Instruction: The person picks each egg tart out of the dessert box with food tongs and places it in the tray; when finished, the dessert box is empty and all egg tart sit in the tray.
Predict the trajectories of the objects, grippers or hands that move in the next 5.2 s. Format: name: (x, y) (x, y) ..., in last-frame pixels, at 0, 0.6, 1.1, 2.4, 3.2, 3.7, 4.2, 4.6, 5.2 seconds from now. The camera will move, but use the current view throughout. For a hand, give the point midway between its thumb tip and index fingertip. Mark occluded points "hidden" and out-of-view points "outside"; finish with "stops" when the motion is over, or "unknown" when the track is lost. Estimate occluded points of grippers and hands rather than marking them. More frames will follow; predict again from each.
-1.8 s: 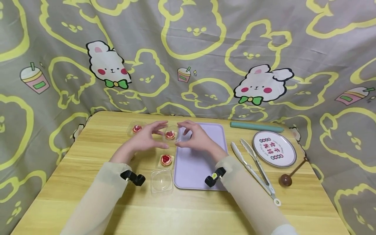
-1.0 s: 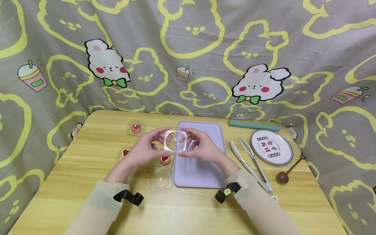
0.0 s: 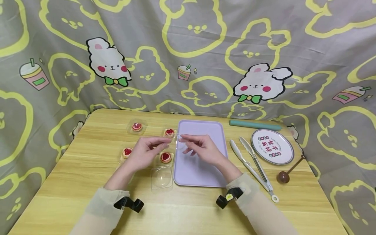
clear plastic dome lid: (173, 142) (172, 146) (173, 149) (167, 199) (161, 201) stops
left hand: (169, 144) (172, 144) (174, 148) (161, 202) (154, 203) (152, 203) (144, 185) (140, 164) (129, 132)
right hand: (183, 140) (183, 141) (182, 148) (173, 201) (166, 205) (169, 203) (178, 186) (179, 163) (171, 141)

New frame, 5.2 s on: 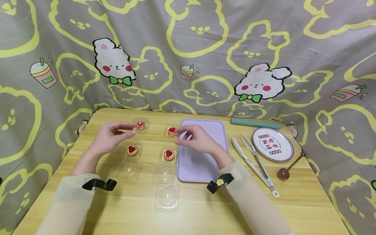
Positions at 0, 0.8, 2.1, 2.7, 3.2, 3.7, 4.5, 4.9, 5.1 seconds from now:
left hand: (134, 129) (129, 123) (138, 127) (139, 129) (140, 134) (140, 129) stops
right hand: (175, 138) (157, 126) (142, 125) (143, 128) stops

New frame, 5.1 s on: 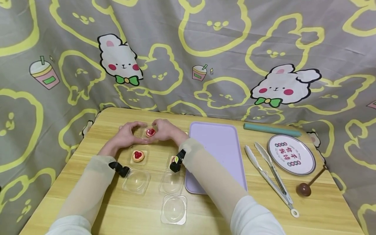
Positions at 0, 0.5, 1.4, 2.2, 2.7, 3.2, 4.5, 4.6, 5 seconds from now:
clear plastic dome lid: (149, 132) (148, 133) (152, 132) (166, 141) (175, 149) (179, 154) stops
left hand: (147, 133) (147, 137) (146, 134) (147, 137) (170, 151) (174, 155) (174, 152) stops
right hand: (148, 133) (150, 134) (154, 132) (169, 141) (176, 151) (183, 156) (188, 149) stops

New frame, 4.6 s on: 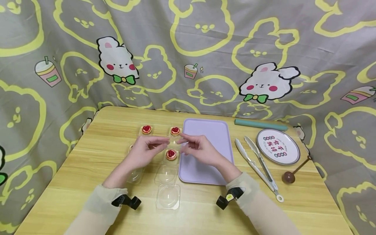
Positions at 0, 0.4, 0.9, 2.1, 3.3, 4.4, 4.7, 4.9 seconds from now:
clear plastic dome lid: (175, 142) (173, 144) (173, 146) (142, 167) (133, 194) stops
left hand: (168, 144) (169, 144) (170, 145) (135, 166) (123, 196) (140, 161) (149, 154) (153, 152)
right hand: (180, 142) (180, 141) (179, 146) (149, 166) (140, 196) (186, 151) (201, 145) (211, 144)

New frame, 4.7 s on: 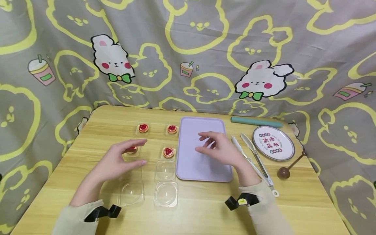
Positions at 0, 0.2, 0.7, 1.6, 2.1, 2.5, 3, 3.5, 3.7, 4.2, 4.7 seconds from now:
white-tipped metal food tongs: (256, 161) (256, 161) (256, 161) (256, 161) (255, 160) (254, 160) (254, 156) (251, 143) (245, 141) (214, 142) (194, 145)
left hand: (145, 152) (150, 150) (158, 148) (165, 147) (167, 149) stops
right hand: (197, 143) (207, 142) (231, 144) (255, 156) (254, 159) (254, 160) (254, 156) (249, 144) (241, 142) (209, 147) (191, 149)

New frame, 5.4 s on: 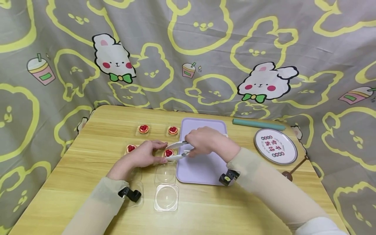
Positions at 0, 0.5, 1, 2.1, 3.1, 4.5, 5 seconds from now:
white-tipped metal food tongs: (189, 148) (191, 145) (206, 134) (216, 132) (218, 129) (204, 123) (199, 124)
egg tart with red topping: (169, 153) (170, 150) (182, 137) (194, 132) stops
left hand: (167, 153) (166, 153) (167, 153) (166, 153) (166, 150) (164, 125) (171, 126)
right hand: (190, 152) (192, 150) (205, 141) (215, 138) (217, 134) (200, 126) (195, 125)

